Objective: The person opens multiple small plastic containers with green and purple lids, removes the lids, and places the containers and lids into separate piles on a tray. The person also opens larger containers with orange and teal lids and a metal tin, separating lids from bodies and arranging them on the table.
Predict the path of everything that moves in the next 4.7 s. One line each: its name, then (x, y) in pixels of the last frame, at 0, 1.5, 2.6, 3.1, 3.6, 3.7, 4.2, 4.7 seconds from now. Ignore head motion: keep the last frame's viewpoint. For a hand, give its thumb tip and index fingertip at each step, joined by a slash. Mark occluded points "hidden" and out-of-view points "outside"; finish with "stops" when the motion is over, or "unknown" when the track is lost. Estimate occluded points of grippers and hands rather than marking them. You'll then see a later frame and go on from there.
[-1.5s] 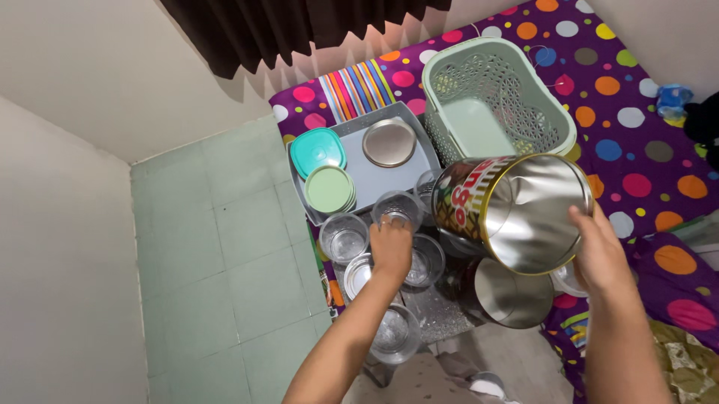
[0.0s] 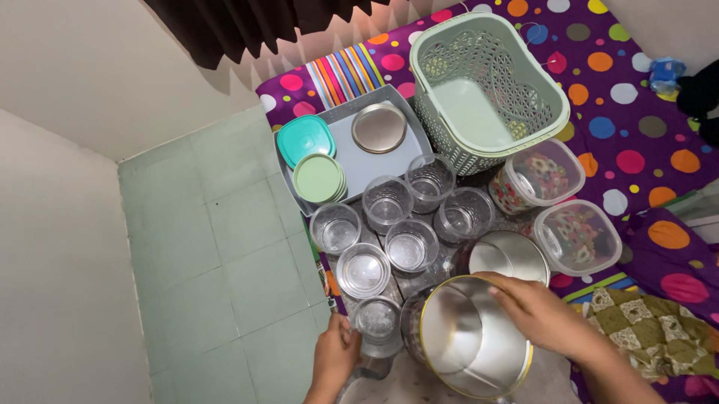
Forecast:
gold-rimmed Tango metal tin: (467, 334) (437, 313) stops
left hand: (357, 333)/(348, 330) (338, 321)/(335, 323) (339, 303)/(319, 304) (376, 313)/(348, 312) (415, 266)/(387, 253) (418, 265)/(393, 248) (370, 281)/(352, 268) (358, 269)/(344, 260)
right hand: (493, 296)/(479, 275) (467, 263)/(473, 244) (595, 197)/(593, 188) (588, 206)/(583, 199) (530, 195)/(529, 180) (479, 179)/(477, 164) (383, 154)/(384, 150) (375, 133)/(373, 129)

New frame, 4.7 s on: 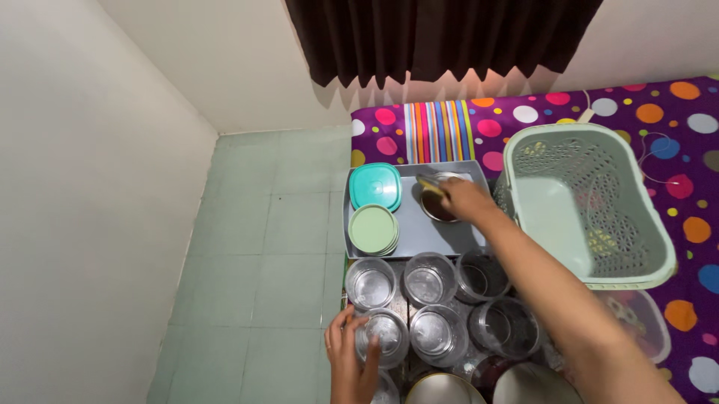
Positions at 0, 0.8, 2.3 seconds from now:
round gold Tango tin lid: (436, 189) (477, 267) outside
left hand: (376, 334)/(366, 318) (435, 287)/(430, 259) (433, 388)/(437, 374)
right hand: (444, 196)/(443, 191) (540, 257)/(523, 260) outside

